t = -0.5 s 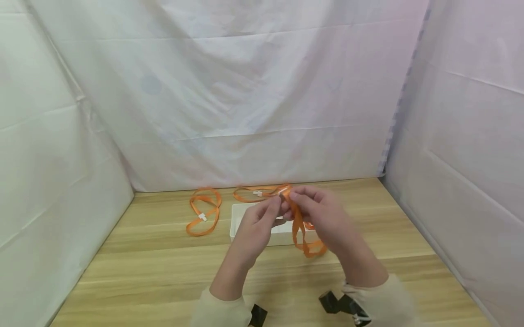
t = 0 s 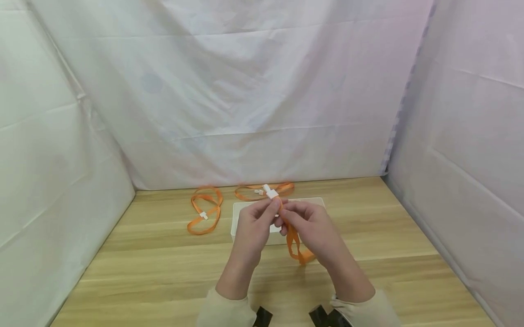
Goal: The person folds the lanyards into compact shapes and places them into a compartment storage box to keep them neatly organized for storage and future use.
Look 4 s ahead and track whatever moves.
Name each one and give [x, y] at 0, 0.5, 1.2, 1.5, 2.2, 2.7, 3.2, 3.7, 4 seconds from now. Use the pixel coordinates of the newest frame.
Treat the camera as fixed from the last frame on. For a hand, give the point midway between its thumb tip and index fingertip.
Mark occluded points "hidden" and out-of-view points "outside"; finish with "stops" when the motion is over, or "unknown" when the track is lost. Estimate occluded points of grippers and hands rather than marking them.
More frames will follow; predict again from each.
orange lanyard with white clip: [292, 234] [286, 236] [288, 238] [286, 242] [286, 241] [289, 240] [281, 242] [294, 211] [303, 201]
left hand: [285, 205] [278, 199] [269, 193] [272, 193] [270, 191] [271, 190] [272, 191] [297, 231] [299, 238]
right hand: [278, 216] [275, 226] [276, 230] [274, 232] [277, 232] [277, 224] [276, 235] [295, 194] [305, 179]

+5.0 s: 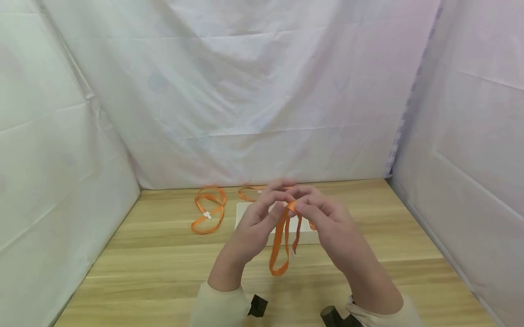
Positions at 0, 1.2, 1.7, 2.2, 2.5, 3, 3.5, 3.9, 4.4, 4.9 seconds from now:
orange lanyard with white clip: [285, 232] [295, 228] [293, 226] [297, 214] [298, 215] [300, 210] [301, 197] [297, 196] [300, 193] [301, 192]
left hand: [292, 208] [292, 216] [296, 222] [300, 227] [300, 230] [301, 231] [295, 224] [296, 221] [296, 225] [294, 228]
right hand: [295, 212] [291, 206] [291, 198] [291, 189] [291, 184] [294, 179] [294, 169] [292, 166] [294, 159] [296, 160]

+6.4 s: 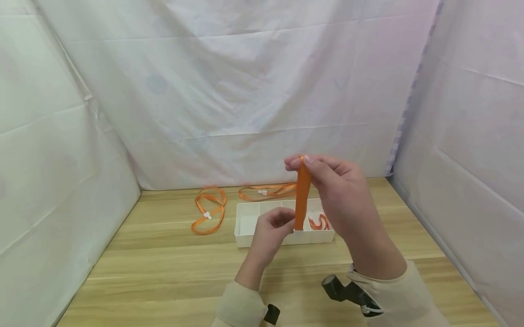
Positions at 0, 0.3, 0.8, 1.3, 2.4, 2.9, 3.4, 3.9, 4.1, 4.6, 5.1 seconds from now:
orange lanyard with white clip: [302, 194] [302, 198] [310, 191] [311, 188] [309, 183] [308, 182] [312, 184] [311, 181] [308, 181] [308, 178] [308, 177]
left hand: [300, 219] [301, 225] [291, 233] [298, 234] [292, 222] [302, 224] [306, 229] [307, 226] [305, 223] [304, 225] [299, 222]
right hand: [298, 162] [297, 163] [309, 156] [309, 151] [310, 140] [307, 139] [311, 135] [308, 137] [307, 137] [308, 131] [311, 129]

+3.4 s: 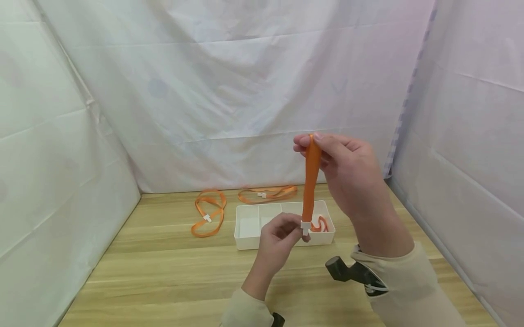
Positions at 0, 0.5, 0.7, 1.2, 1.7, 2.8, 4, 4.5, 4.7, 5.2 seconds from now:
left hand: [305, 229] [305, 226] [304, 223] [302, 226] [298, 223] [298, 223] [300, 217] [301, 219] stops

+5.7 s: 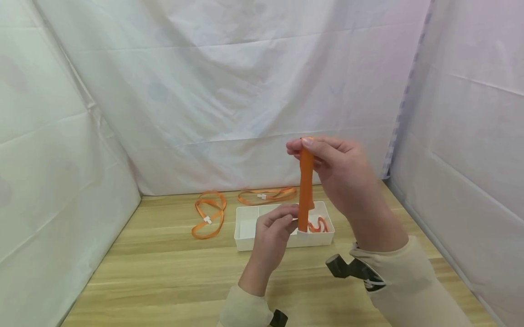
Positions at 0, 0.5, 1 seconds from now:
left hand: [299, 215] [308, 224] [305, 223]

